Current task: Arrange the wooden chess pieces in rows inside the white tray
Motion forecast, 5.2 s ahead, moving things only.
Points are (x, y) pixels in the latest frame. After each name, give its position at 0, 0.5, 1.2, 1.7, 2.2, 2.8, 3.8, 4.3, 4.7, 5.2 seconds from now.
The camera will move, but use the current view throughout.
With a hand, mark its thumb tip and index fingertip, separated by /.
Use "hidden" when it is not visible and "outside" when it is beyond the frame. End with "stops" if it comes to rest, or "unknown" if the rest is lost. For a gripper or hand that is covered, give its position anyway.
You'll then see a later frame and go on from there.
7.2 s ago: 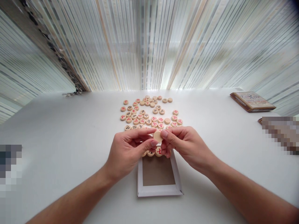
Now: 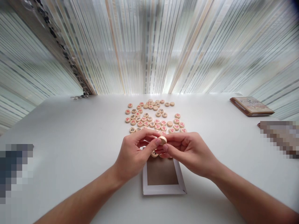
round wooden chess piece with black 象 character: (163, 140) (162, 139) (171, 137) (176, 146) (174, 151) (172, 152) stops
left hand: (163, 140)/(163, 138) (164, 144)/(161, 137) (153, 131)/(156, 136) (153, 133)/(156, 135) (153, 134)/(157, 136) (153, 134)/(157, 136) (152, 134)/(156, 136) (145, 126)/(148, 127) (137, 121)/(140, 122) (136, 120)/(138, 122)
right hand: (159, 151)/(152, 143) (163, 146)/(158, 136) (170, 144)/(170, 140) (177, 149)/(178, 146) (175, 152)/(173, 151) (173, 154)/(170, 152) (174, 154)/(172, 152) (183, 131)/(184, 131) (187, 124)/(187, 128) (188, 123)/(187, 127)

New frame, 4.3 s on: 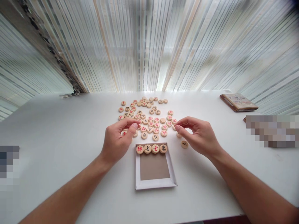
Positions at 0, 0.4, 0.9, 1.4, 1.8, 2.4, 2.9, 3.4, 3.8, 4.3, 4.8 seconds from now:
round wooden chess piece with red 相 character: (171, 113) (171, 113) (171, 113) (171, 113) (169, 111) (170, 109) (152, 134) (154, 136) (154, 137) (154, 135) (155, 134)
left hand: (137, 124)/(140, 125) (129, 119)/(133, 119) (128, 118)/(130, 120) (131, 120)/(133, 123) (131, 121)/(134, 123) (136, 123)/(138, 126) (153, 135)/(155, 134) (155, 138)/(156, 136) (155, 140)/(160, 137) (155, 137)/(156, 131) (157, 138)/(156, 129)
right hand: (175, 127)/(175, 128) (178, 121)/(179, 125) (179, 120)/(179, 124) (180, 115)/(175, 113) (172, 115)/(166, 112) (167, 109)/(166, 107) (154, 138)/(153, 131) (153, 141)/(154, 134) (154, 145)/(156, 137) (157, 135)/(152, 128) (156, 135)/(152, 128)

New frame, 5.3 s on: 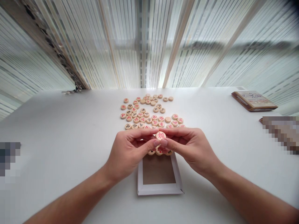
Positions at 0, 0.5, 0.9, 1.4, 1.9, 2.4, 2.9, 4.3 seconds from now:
left hand: (164, 143)/(163, 132) (162, 143)/(166, 137) (162, 143)/(167, 137) (162, 139)/(161, 129) (162, 143)/(166, 133) (162, 147)/(170, 136) (162, 143)/(167, 132) (159, 144)/(161, 140)
right hand: (159, 146)/(157, 131) (159, 149)/(162, 139) (161, 141)/(159, 138) (163, 135)/(157, 127) (158, 151)/(155, 133) (158, 143)/(156, 142) (158, 149)/(152, 136) (161, 143)/(155, 141)

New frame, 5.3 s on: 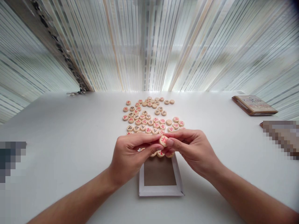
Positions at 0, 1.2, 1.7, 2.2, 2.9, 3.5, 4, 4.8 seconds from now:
round wooden chess piece with red 相 character: (164, 141) (162, 141) (165, 146) (164, 143) (165, 148) (162, 142) (162, 143) (145, 165)
left hand: (162, 146)/(165, 137) (163, 149)/(164, 133) (168, 154)/(175, 145) (167, 151)/(167, 139) (169, 156)/(174, 142) (161, 146)/(162, 143) (147, 135)/(153, 132) (146, 131)/(151, 133)
right hand: (163, 146)/(161, 135) (162, 144)/(162, 152) (160, 149)/(169, 154) (162, 153)/(164, 148) (162, 153)/(168, 155) (161, 149)/(156, 140) (161, 152)/(159, 145) (147, 167)/(146, 170)

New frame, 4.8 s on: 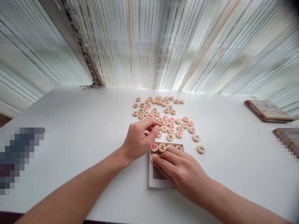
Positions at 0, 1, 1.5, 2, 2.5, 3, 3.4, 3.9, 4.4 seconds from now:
left hand: (158, 127)/(162, 129) (157, 124)/(160, 127) (143, 111)/(146, 111) (146, 114)/(147, 114) (148, 116)/(150, 116) (140, 108)/(141, 107) (142, 115)/(144, 115) (141, 116)/(144, 117) (144, 119)/(148, 118)
right hand: (157, 161)/(155, 163) (171, 147)/(169, 152) (205, 103)/(200, 107) (203, 113)/(198, 116) (199, 116)/(195, 120) (196, 118)/(193, 121) (193, 119)/(189, 123) (157, 108)/(155, 108) (144, 106)/(144, 101)

